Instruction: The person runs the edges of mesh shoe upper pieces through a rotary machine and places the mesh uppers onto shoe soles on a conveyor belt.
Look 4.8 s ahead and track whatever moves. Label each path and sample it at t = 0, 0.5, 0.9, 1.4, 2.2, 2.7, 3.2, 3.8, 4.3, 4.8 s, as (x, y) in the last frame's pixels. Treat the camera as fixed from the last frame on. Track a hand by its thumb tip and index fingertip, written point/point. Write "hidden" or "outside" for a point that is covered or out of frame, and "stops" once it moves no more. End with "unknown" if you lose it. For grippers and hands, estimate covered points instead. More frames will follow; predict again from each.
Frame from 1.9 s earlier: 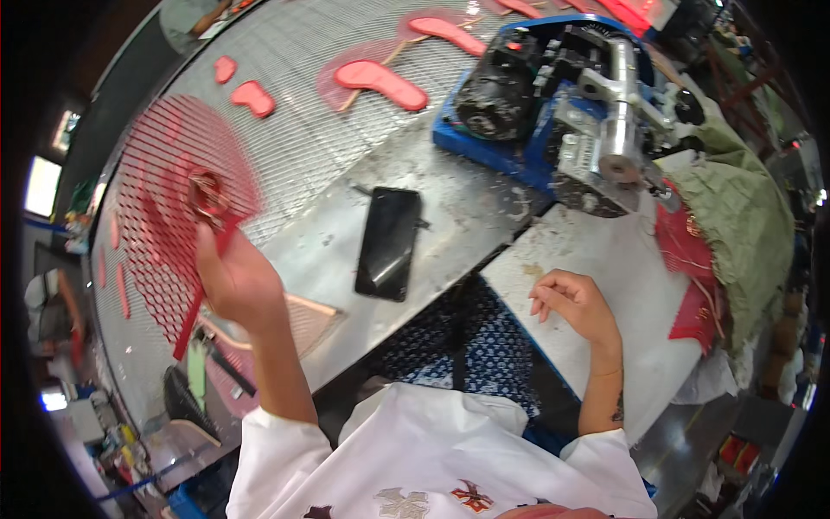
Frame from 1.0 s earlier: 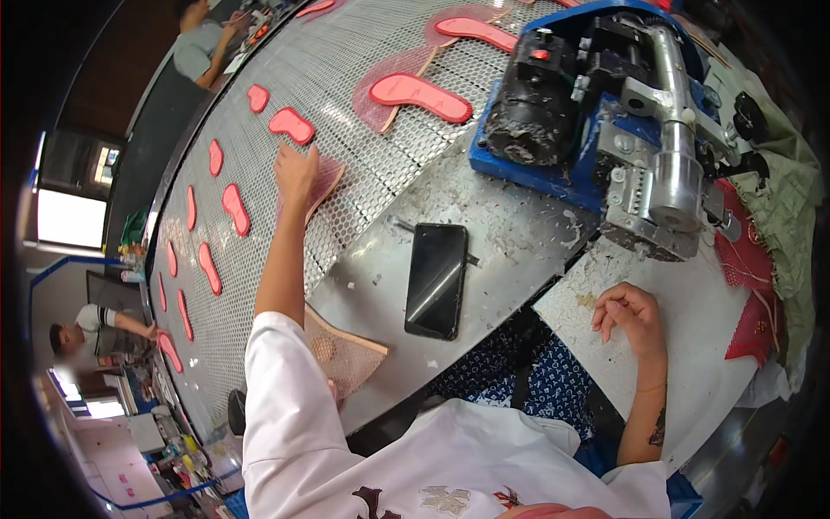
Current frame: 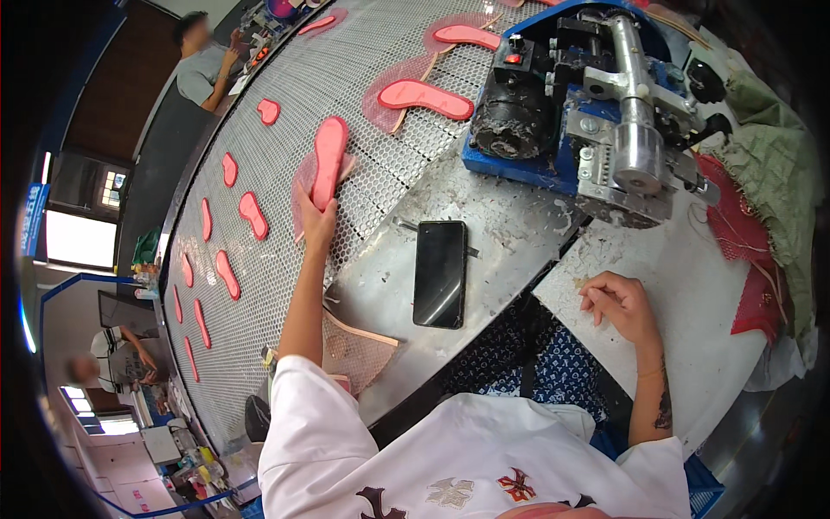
red mesh shoe upper with gold emblem: (759, 305) (759, 305) (759, 305) (754, 301) (683, 320) (671, 311) (671, 321) (629, 308) (682, 291) (583, 260)
red mesh shoe upper with gold emblem: hidden hidden hidden hidden hidden hidden (716, 278) (668, 322) stops
pink shoe sole: (328, 158) (313, 176) (357, 153) stops
left hand: (334, 200)/(296, 181) (336, 195)/(293, 193) (368, 246)/(378, 214) (468, 304)/(472, 308) (512, 326)/(514, 328) (510, 324)/(509, 327) (532, 344)/(535, 330) (610, 311)/(621, 290) (672, 255)/(681, 263) (554, 267)/(580, 269)
right hand: (593, 294)/(585, 296) (587, 292)/(579, 296) (612, 284)/(607, 277) (759, 283)/(777, 289) (657, 337)/(696, 313) (679, 327)/(698, 327) (710, 335)/(708, 333) (681, 360)/(681, 338) (720, 346)/(710, 351) (676, 250)/(666, 272)

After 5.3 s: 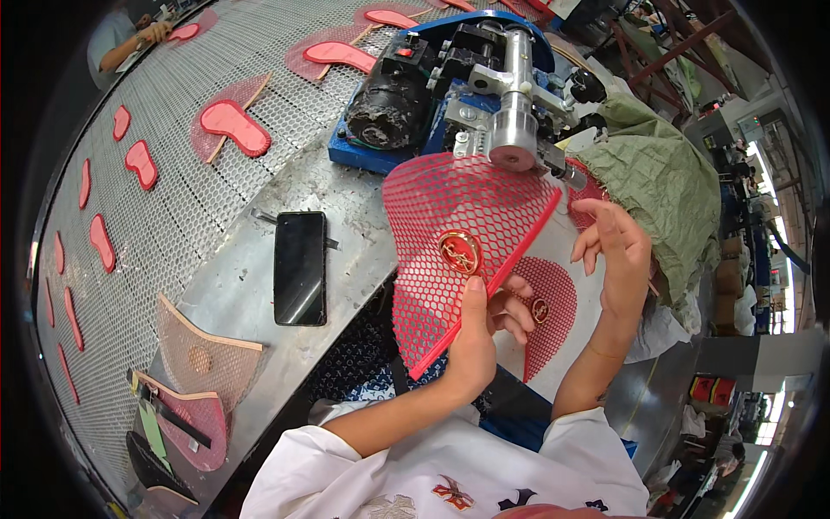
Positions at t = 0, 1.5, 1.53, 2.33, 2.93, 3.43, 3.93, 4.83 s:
red mesh shoe upper with gold emblem: (456, 240) (110, 241) (127, 233) (159, 186) (178, 180) (209, 154) stops
pink shoe sole: (141, 163) (141, 163) (141, 163) (141, 163) (141, 163) (173, 116) (168, 119) (227, 169)
left hand: (471, 277)/(520, 285) (154, 232)/(126, 204) (170, 243)/(146, 217) (177, 254)/(173, 231) (187, 193)/(177, 178) (193, 126)/(163, 126) (176, 138)/(145, 141) (253, 257)/(233, 210)
right hand: (594, 212)/(580, 219) (447, 323)/(432, 305) (445, 323)/(430, 307) (455, 292)/(445, 292) (454, 291)/(444, 290) (456, 293)/(447, 292) (458, 292)/(450, 288) (521, 289)/(541, 268)

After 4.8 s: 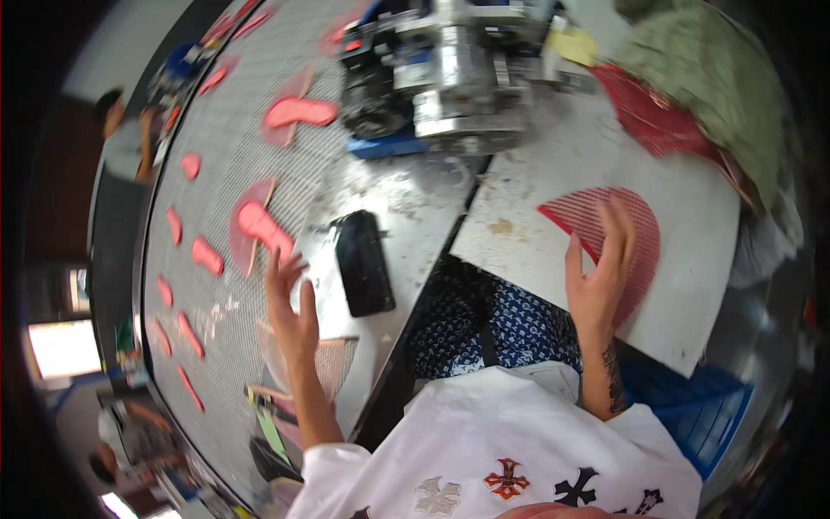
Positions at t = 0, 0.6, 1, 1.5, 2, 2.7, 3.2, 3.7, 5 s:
red mesh shoe upper with gold emblem: (616, 240) (584, 204) (531, 241) (582, 190) (481, 208) (429, 172) (179, 346) (229, 276) (228, 247)
pink shoe sole: (207, 256) (207, 256) (207, 256) (207, 256) (207, 256) (207, 256) (207, 256) (207, 256) (235, 272)
left hand: (307, 281)/(277, 250) (537, 333)/(519, 248) (492, 262)/(512, 252) (538, 192)/(563, 219) (478, 243)/(511, 252) (449, 202)/(492, 194) (199, 345)/(185, 336) (243, 275)/(233, 263) (253, 276)/(215, 271)
right hand: (574, 240)/(587, 211) (592, 274)/(600, 253) (625, 260)/(622, 236) (658, 223)/(637, 224) (584, 180)/(583, 195) (554, 231)/(552, 244) (473, 303)/(471, 301) (479, 298)/(481, 296) (477, 266)/(478, 272)

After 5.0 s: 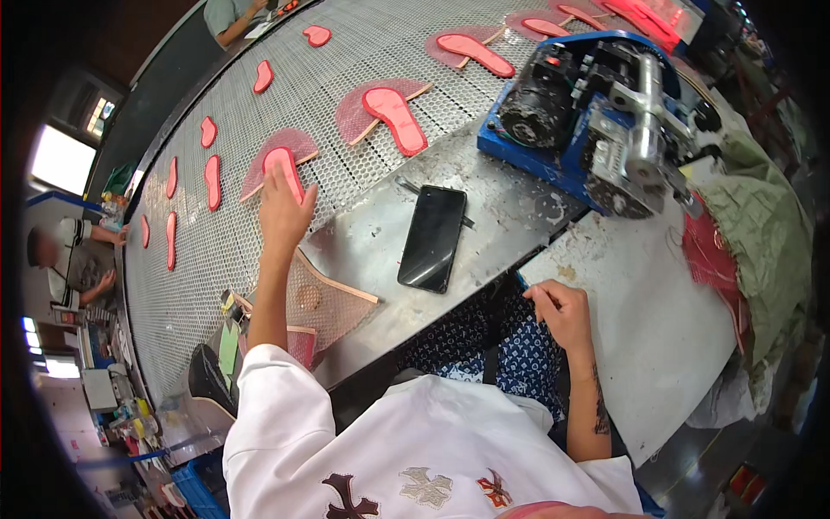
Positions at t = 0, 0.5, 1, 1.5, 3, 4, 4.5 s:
red mesh shoe upper with gold emblem: hidden hidden hidden hidden (560, 314) (680, 300) (606, 242)
pink shoe sole: (285, 174) (322, 158) stops
left hand: (312, 187)/(276, 161) (488, 296)/(506, 276) (528, 445)/(517, 433) (508, 387)/(499, 385) (548, 366)/(570, 336) (681, 261)/(680, 281) (587, 215)/(601, 226)
right hand: (537, 290)/(532, 295) (539, 288)/(533, 294) (534, 300)/(527, 299) (625, 331)/(614, 327) (520, 408)/(528, 412) (704, 349)/(709, 327) (668, 272)/(662, 255)

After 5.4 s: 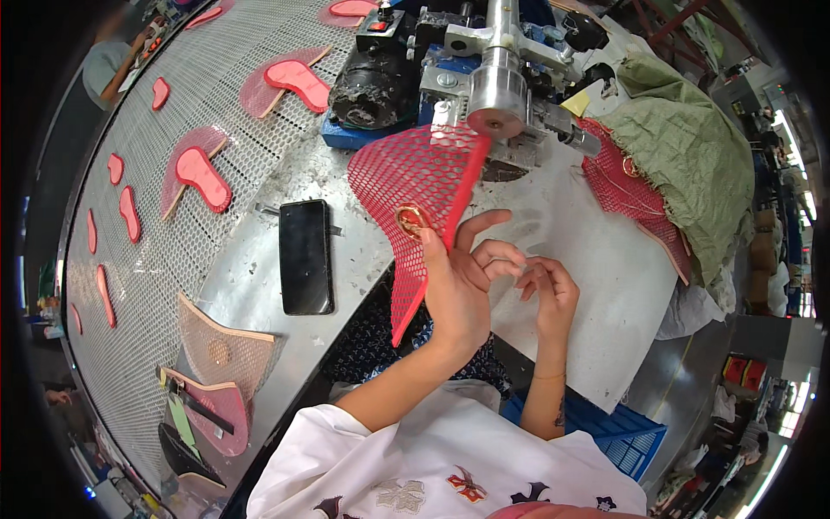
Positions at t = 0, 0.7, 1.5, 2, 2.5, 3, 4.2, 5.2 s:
red mesh shoe upper with gold emblem: (415, 208) (490, 242) (470, 228) (396, 226) (70, 328) (172, 227) (177, 211) (177, 211)
pink shoe sole: (130, 214) (130, 214) (130, 214) (130, 214) (130, 214) (130, 214) (167, 244) (200, 216)
left hand: (419, 233)/(478, 205) (496, 297)/(535, 307) (463, 280)/(514, 273) (406, 263)/(460, 231) (96, 307)/(92, 297) (162, 246)/(153, 221) (188, 262)/(151, 243) (319, 323)/(308, 292)
right hand: (539, 267)/(528, 263) (518, 293)/(522, 271) (523, 276)/(516, 270) (524, 272)/(515, 267) (531, 262)/(522, 256) (537, 260)/(529, 255) (534, 253)/(527, 251) (653, 214)/(650, 217)

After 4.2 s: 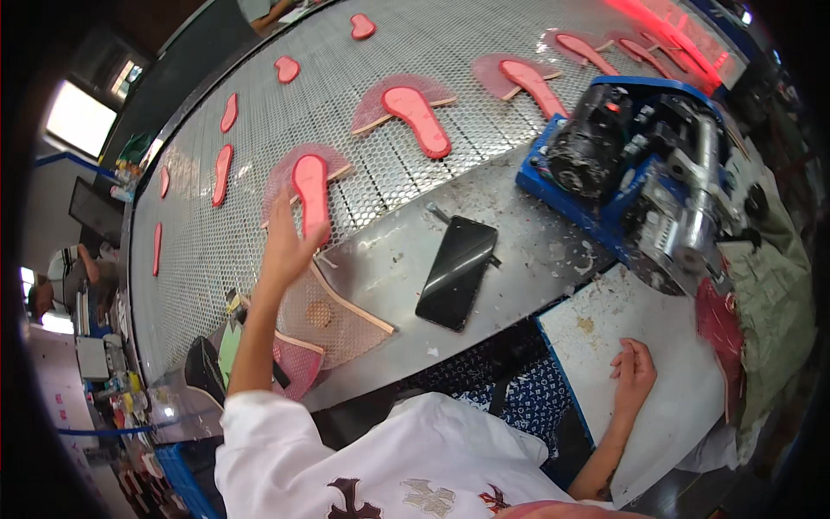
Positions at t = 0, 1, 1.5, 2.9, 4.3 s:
red mesh shoe upper with gold emblem: hidden (730, 376) (709, 439) (621, 303) (166, 234)
pink shoe sole: (311, 197) (362, 183) stops
left hand: (318, 223)/(285, 185) (439, 340)/(452, 311) (519, 386)/(552, 370) (595, 300)/(606, 319) (175, 233)/(160, 201)
right hand: (634, 348)/(628, 343) (729, 344)/(724, 346) (715, 471)/(706, 472) (680, 316)/(661, 330) (607, 353)/(600, 364)

